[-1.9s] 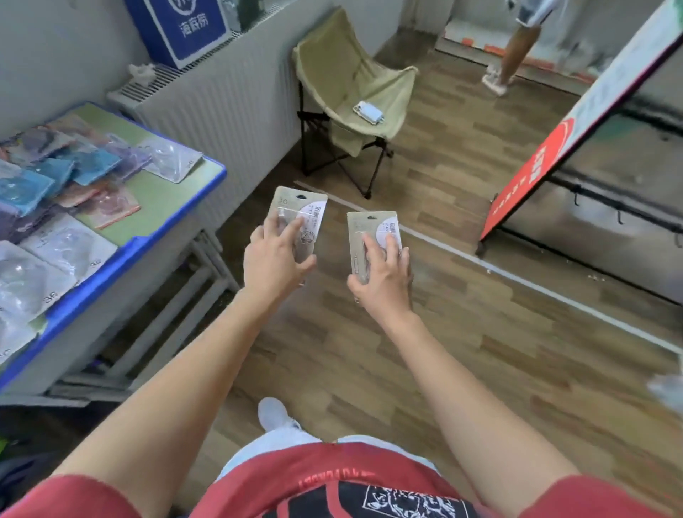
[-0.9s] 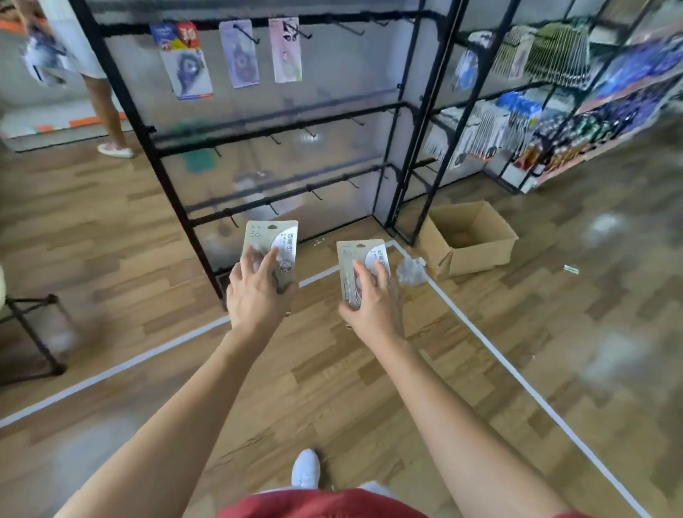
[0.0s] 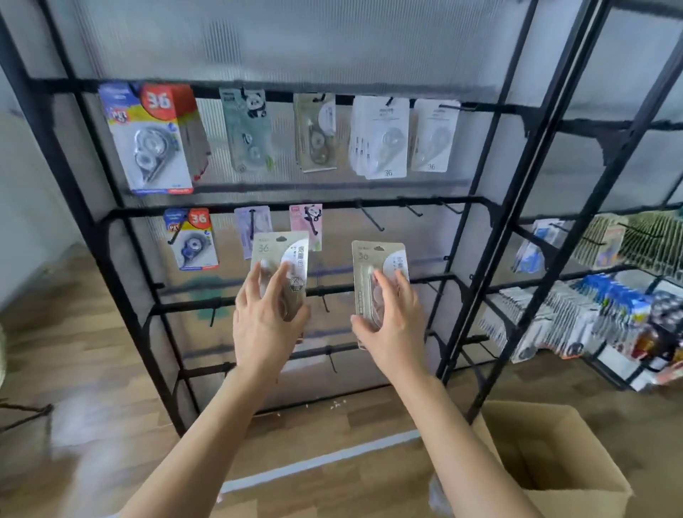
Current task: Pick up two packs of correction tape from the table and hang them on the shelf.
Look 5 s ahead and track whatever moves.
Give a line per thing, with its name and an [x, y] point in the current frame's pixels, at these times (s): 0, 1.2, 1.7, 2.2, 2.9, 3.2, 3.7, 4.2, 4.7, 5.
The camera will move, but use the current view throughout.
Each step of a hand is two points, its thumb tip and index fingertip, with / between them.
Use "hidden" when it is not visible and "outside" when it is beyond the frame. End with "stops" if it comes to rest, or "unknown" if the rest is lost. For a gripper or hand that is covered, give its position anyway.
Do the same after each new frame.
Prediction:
beige correction tape pack: [277, 278] [324, 122] [323, 127] [315, 128] [306, 134] stops
beige correction tape pack: [381, 286] [380, 156] [376, 157] [378, 158] [368, 148] [341, 121] [332, 125] [325, 130] stops
left hand: [307, 304]/[284, 258] [340, 151]/[327, 116] [340, 151]/[324, 121] [332, 152]/[319, 117] [334, 210]/[319, 181] [331, 207]/[312, 185] [330, 207]/[314, 187] [331, 208]/[313, 188] [328, 213]/[310, 190] [328, 214]/[310, 192]
right hand: [353, 313]/[374, 267] [358, 184]/[375, 144] [357, 186]/[371, 146] [361, 186]/[375, 144] [352, 173]/[364, 139] [327, 147]/[337, 113] [320, 152]/[327, 116] [316, 160]/[324, 123] [315, 157]/[326, 124] [346, 187]/[349, 165]

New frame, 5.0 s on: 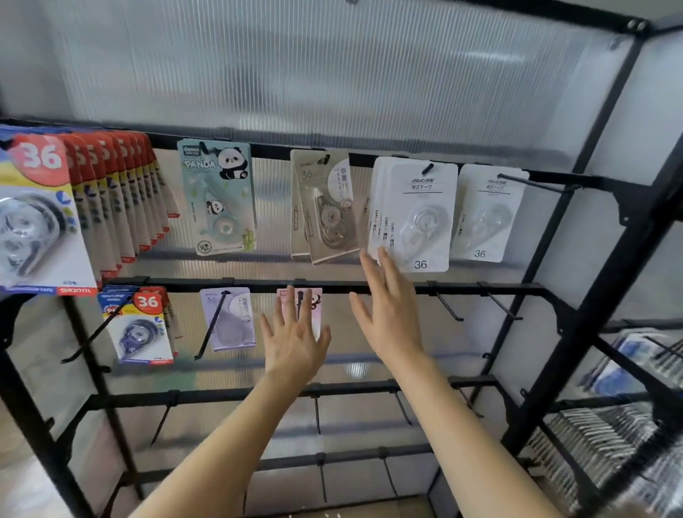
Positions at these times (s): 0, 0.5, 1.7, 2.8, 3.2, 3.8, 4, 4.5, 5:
left hand: [326, 320]/[304, 283] [364, 414]/[353, 359] unknown
right hand: [353, 290]/[362, 255] [405, 416]/[411, 360] unknown

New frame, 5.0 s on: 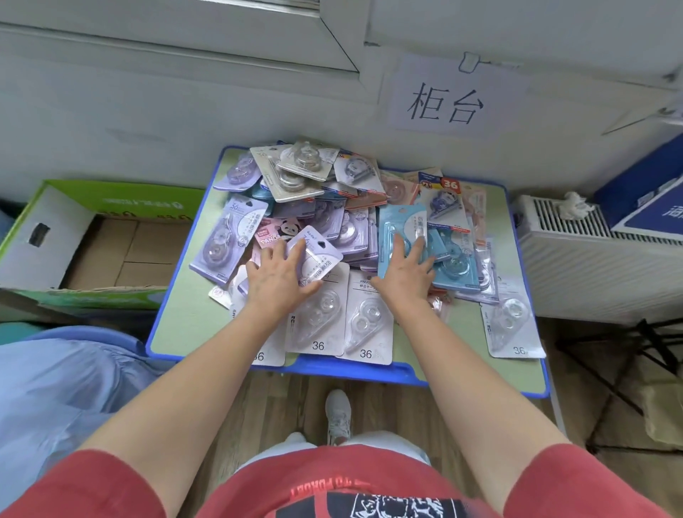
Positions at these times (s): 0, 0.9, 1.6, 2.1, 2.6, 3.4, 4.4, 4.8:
purple correction tape pack: [292, 265] [314, 342] outside outside hidden hidden hidden hidden
blue correction tape pack: [401, 239] [422, 342] outside outside hidden hidden hidden hidden
left hand: [321, 276]/[297, 232] [335, 363]/[316, 312] outside outside unknown
right hand: [371, 274]/[400, 233] [387, 384]/[423, 337] outside outside unknown

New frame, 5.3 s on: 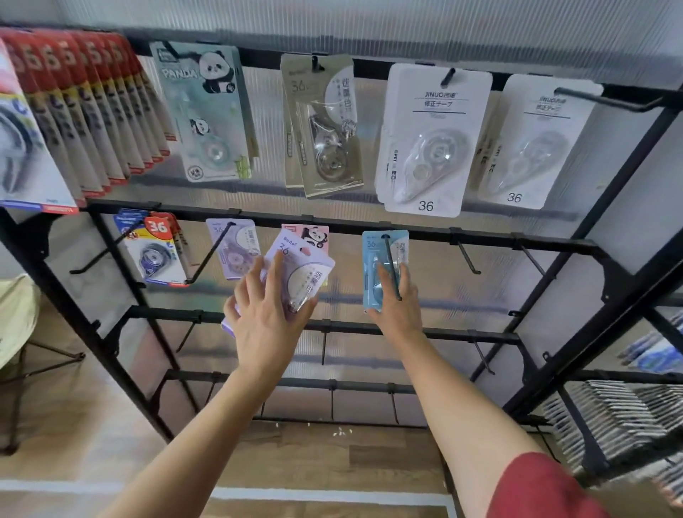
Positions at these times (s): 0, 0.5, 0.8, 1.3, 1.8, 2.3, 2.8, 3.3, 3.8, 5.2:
purple correction tape pack: [283, 283] [281, 294] [276, 329] [207, 338] [175, 337] [204, 302] [227, 261] [218, 253] [218, 253] hidden
left hand: [313, 295]/[276, 256] [311, 310]/[275, 263] [308, 350]/[256, 300] [215, 362]/[190, 298] [117, 336]/[131, 279] [129, 291]/[136, 248] [143, 265]/[143, 227] [152, 273]/[149, 226] [142, 377]/[146, 322] unknown
right hand: [370, 304]/[380, 260] [361, 322]/[374, 291] [311, 346]/[304, 335] [239, 328]/[237, 310] [201, 306]/[200, 301] [225, 278]/[223, 285] [239, 240]/[242, 247] [230, 270]/[261, 260] [208, 401]/[229, 349] unknown

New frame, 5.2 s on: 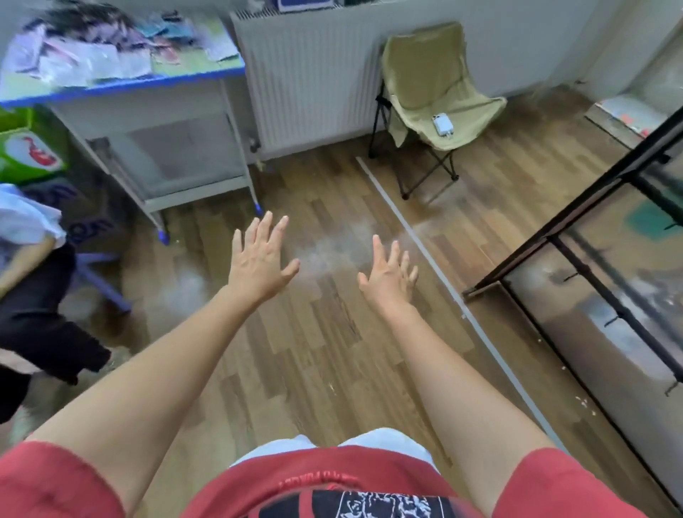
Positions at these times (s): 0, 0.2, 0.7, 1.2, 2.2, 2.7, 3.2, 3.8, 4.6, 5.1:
white correction tape pack: [134, 62] [134, 62] [134, 62] [134, 62] [137, 73] [140, 75] [145, 79] [149, 85] [152, 85] [175, 93]
white correction tape pack: [219, 45] [219, 45] [219, 45] [219, 45] [220, 50] [222, 53] [227, 67] [225, 69] [218, 73] [238, 101]
left hand: [296, 255]/[282, 212] [227, 234]/[207, 193] [171, 141]/[145, 111] [141, 79]/[117, 54] [153, 63]/[147, 70] [152, 68]/[133, 64] [161, 75]/[140, 59] [164, 82]/[143, 64] [164, 88]/[151, 66] [185, 98]/[176, 80]
right hand: [362, 272]/[379, 234] [301, 251]/[315, 214] [244, 144]/[251, 116] [202, 80]/[207, 57] [204, 56]/[214, 47] [202, 53]/[216, 56] [208, 71]/[222, 60] [205, 72]/[221, 62] [200, 77]/[213, 67] [219, 102]/[237, 91]

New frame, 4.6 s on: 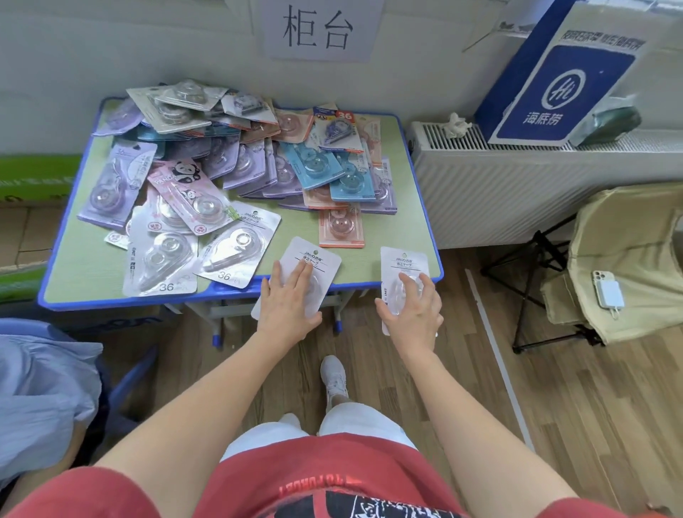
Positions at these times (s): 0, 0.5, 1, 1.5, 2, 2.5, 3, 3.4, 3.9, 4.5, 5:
white correction tape pack: [298, 283] [337, 327] outside outside outside outside hidden hidden hidden hidden hidden
white correction tape pack: [407, 288] [441, 383] outside outside outside hidden hidden hidden hidden hidden hidden
left hand: [319, 307]/[307, 258] [355, 357]/[346, 308] outside outside outside unknown
right hand: [380, 299]/[402, 276] [413, 388]/[444, 367] outside outside outside unknown

